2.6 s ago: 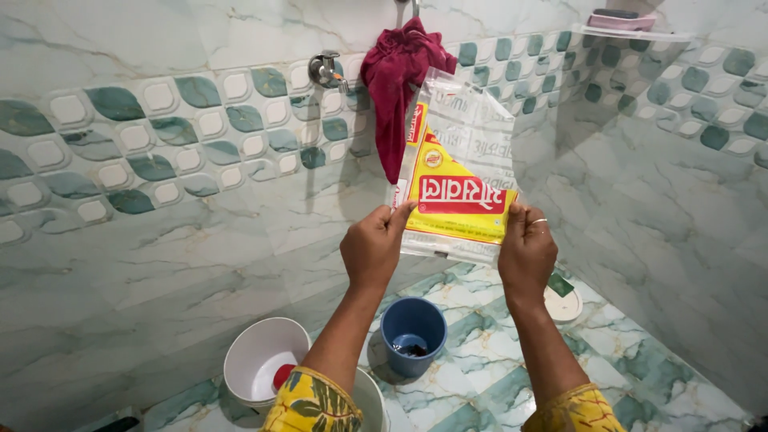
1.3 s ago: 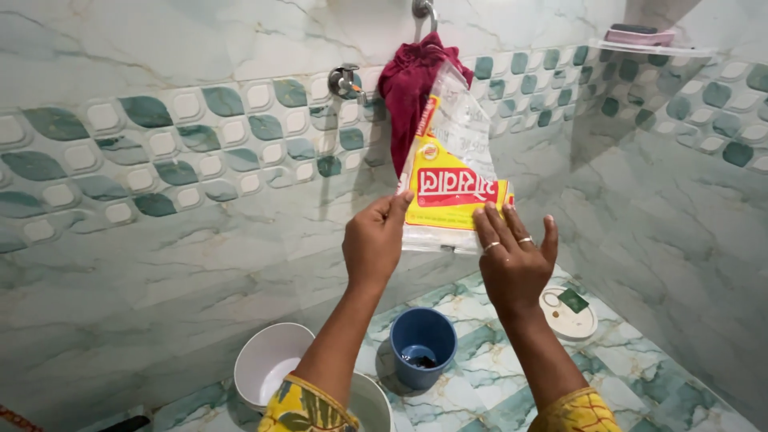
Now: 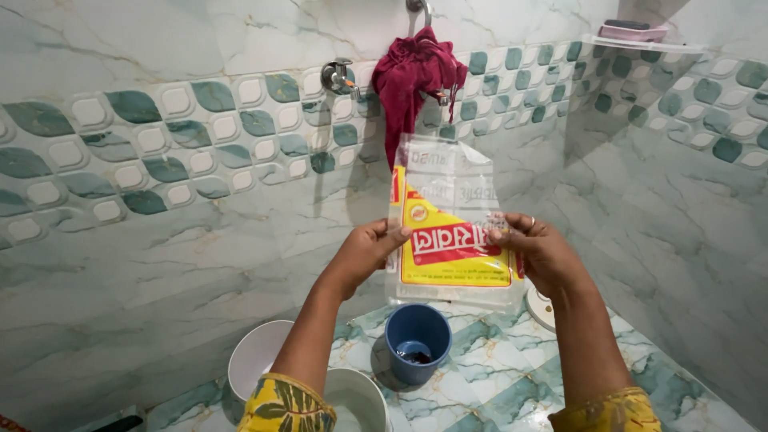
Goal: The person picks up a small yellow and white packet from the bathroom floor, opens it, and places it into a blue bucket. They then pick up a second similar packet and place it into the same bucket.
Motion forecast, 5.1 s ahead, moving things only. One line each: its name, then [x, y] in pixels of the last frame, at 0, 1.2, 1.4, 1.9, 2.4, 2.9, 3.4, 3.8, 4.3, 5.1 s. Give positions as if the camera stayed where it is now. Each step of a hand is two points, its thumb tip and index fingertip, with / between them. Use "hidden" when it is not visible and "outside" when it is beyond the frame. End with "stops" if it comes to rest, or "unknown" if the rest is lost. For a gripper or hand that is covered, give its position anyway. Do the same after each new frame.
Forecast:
large yellow and clear plastic packet: [451, 226] [448, 272] [449, 270] [434, 266] [441, 286] [435, 280] [433, 270] [431, 263] [422, 256] [446, 274]
left hand: [407, 230]/[412, 236] [381, 247]/[393, 250] [382, 238]/[401, 244] [400, 244]/[407, 218] [428, 244]/[428, 241] [424, 228]/[420, 234] [417, 216]/[415, 222] [408, 211]/[406, 216] [388, 200]/[387, 208] [437, 231]/[432, 220]
right hand: [496, 234]/[492, 221] [498, 244]/[495, 238] [500, 239]/[493, 237] [482, 232]/[485, 220] [435, 247]/[436, 241] [444, 245]/[446, 245] [466, 248]/[463, 241] [458, 246]/[454, 253] [479, 248]/[475, 252] [443, 252]/[441, 229]

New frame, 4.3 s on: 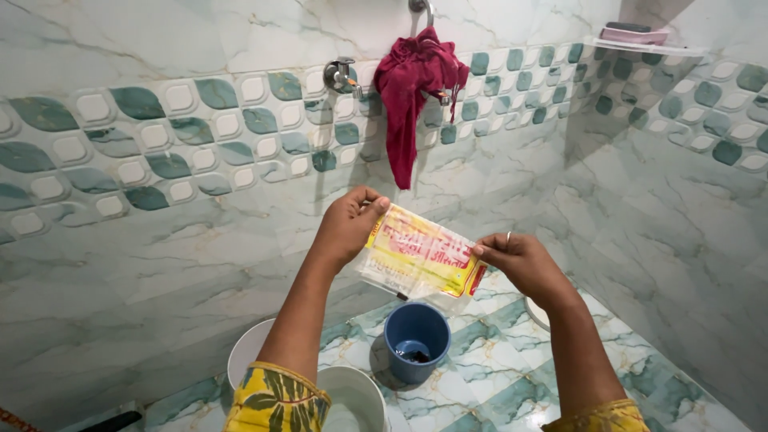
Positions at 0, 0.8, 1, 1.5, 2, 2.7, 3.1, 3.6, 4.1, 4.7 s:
large yellow and clear plastic packet: [420, 257] [444, 275] [451, 253] [448, 251] [436, 252] [425, 268] [425, 266] [424, 269] [407, 253] [416, 257]
left hand: [386, 200]/[386, 209] [435, 231]/[430, 221] [419, 226]/[402, 205] [424, 216]/[431, 217] [431, 226]/[435, 220] [431, 228]/[428, 214] [432, 228]/[425, 202] [431, 221]/[438, 221] [407, 203]/[415, 206] [422, 212]/[427, 214]
right hand: [477, 249]/[473, 254] [441, 253]/[439, 230] [467, 234]/[467, 219] [469, 234]/[469, 221] [452, 227]/[454, 210] [450, 223]/[449, 225] [450, 222]/[455, 218] [446, 230]/[446, 224] [464, 237]/[463, 232] [454, 229]/[460, 211]

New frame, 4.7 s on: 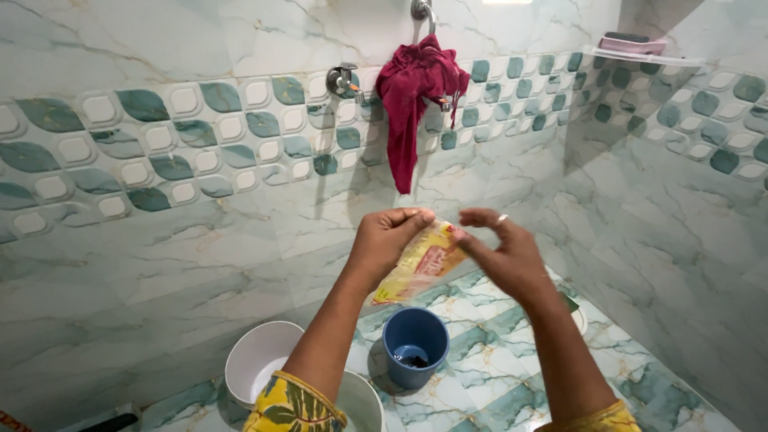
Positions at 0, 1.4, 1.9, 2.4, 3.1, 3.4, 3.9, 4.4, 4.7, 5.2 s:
large yellow and clear plastic packet: [420, 262] [441, 270] [444, 276] [463, 247] [466, 252] [462, 254] [460, 245] [457, 243] [463, 242] [465, 270]
left hand: [427, 216]/[432, 218] [430, 257]/[431, 263] [435, 259]/[441, 264] [430, 245]/[421, 237] [443, 253]/[435, 249] [440, 252]/[424, 248] [423, 233]/[409, 211] [419, 234]/[409, 232] [421, 242]/[410, 237] [423, 280]/[459, 259]
right hand: [459, 234]/[465, 216] [465, 228]/[466, 227] [461, 217]/[462, 218] [498, 202]/[496, 204] [492, 208]/[490, 210] [492, 208]/[490, 210] [500, 204]/[498, 205] [493, 205]/[491, 205] [495, 204]/[491, 203] [484, 213]/[484, 208]

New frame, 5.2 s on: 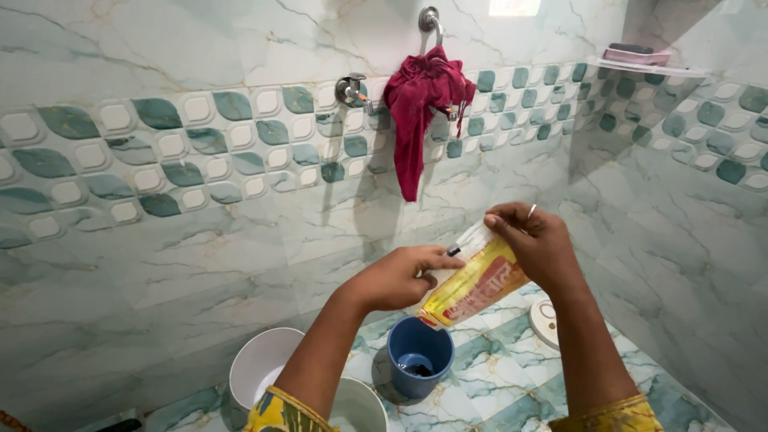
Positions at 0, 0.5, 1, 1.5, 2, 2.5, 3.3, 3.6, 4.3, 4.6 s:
large yellow and clear plastic packet: [473, 276] [457, 228] [453, 230] [449, 251] [442, 262] [441, 254] [444, 263] [425, 261] [437, 298] [470, 279]
left hand: [430, 285]/[467, 266] [423, 254]/[433, 223] [416, 254]/[424, 223] [412, 252]/[420, 229] [405, 228]/[414, 240] [415, 248]/[413, 228] [456, 291]/[427, 228] [421, 257]/[430, 250] [437, 283]/[447, 293] [467, 289]/[464, 266]
right hand: [492, 220]/[491, 215] [497, 228]/[505, 210] [485, 239]/[479, 228] [490, 244]/[483, 240] [485, 251]/[475, 250] [487, 235]/[477, 226] [471, 230]/[455, 230] [477, 230]/[465, 225] [449, 285]/[445, 276] [490, 280]/[490, 273]

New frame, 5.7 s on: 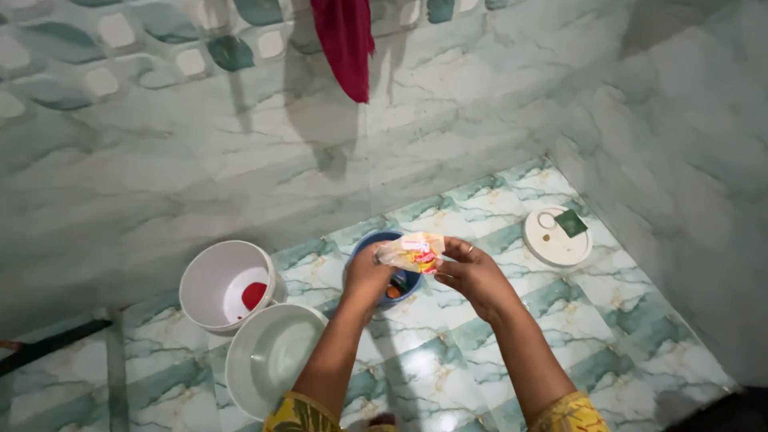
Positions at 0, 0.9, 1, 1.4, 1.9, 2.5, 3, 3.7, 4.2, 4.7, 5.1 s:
large yellow and clear plastic packet: [412, 253] [396, 270] [398, 272] [407, 268] [385, 268] stops
left hand: [399, 261]/[397, 247] [379, 287]/[369, 270] [378, 291]/[372, 273] [392, 294]/[375, 281] [393, 295]/[381, 282] [398, 283]/[392, 278] [410, 266]/[414, 262] [409, 287]/[413, 283] [345, 399]/[336, 394] outside outside/[306, 427]
right hand: [442, 263]/[438, 244] [428, 273]/[429, 269] [428, 276]/[430, 271] [430, 280]/[432, 274] [423, 279]/[431, 277] [407, 282]/[410, 279] [411, 264]/[411, 262] [408, 281]/[405, 276] [342, 387]/[337, 380] outside [306, 426]/[304, 419]

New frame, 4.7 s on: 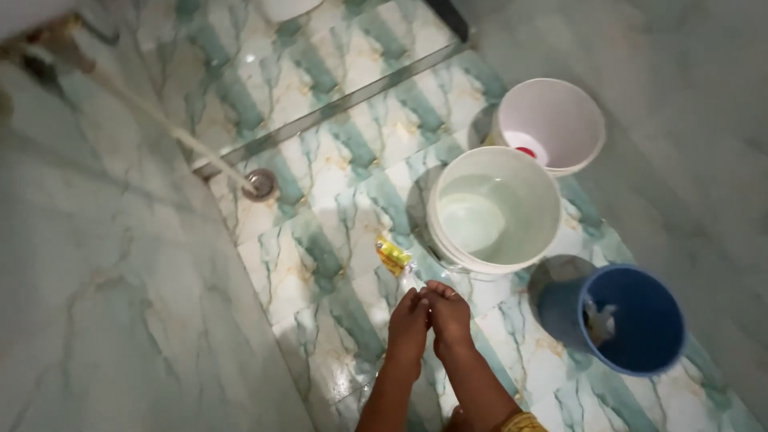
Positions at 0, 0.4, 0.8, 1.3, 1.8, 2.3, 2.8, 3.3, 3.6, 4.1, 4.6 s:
small yellow and white packet: [394, 257] [394, 257] [394, 257] [431, 215] [417, 231] [400, 230] [464, 215] [700, 256] outside outside hidden
left hand: [423, 301]/[417, 289] [421, 269]/[422, 262] [438, 255]/[436, 249] [449, 262]/[438, 252] [437, 265]/[426, 257] [405, 243]/[408, 238] [453, 234]/[452, 218] [564, 220]/[574, 204] [644, 229]/[679, 212] [743, 255]/outside outside
right hand: [427, 291]/[427, 284] [422, 262]/[424, 258] [435, 248]/[433, 241] [445, 256]/[441, 236] [430, 246]/[429, 239] [431, 233]/[429, 225] [482, 220]/[472, 212] [651, 218]/[620, 198] outside outside outside

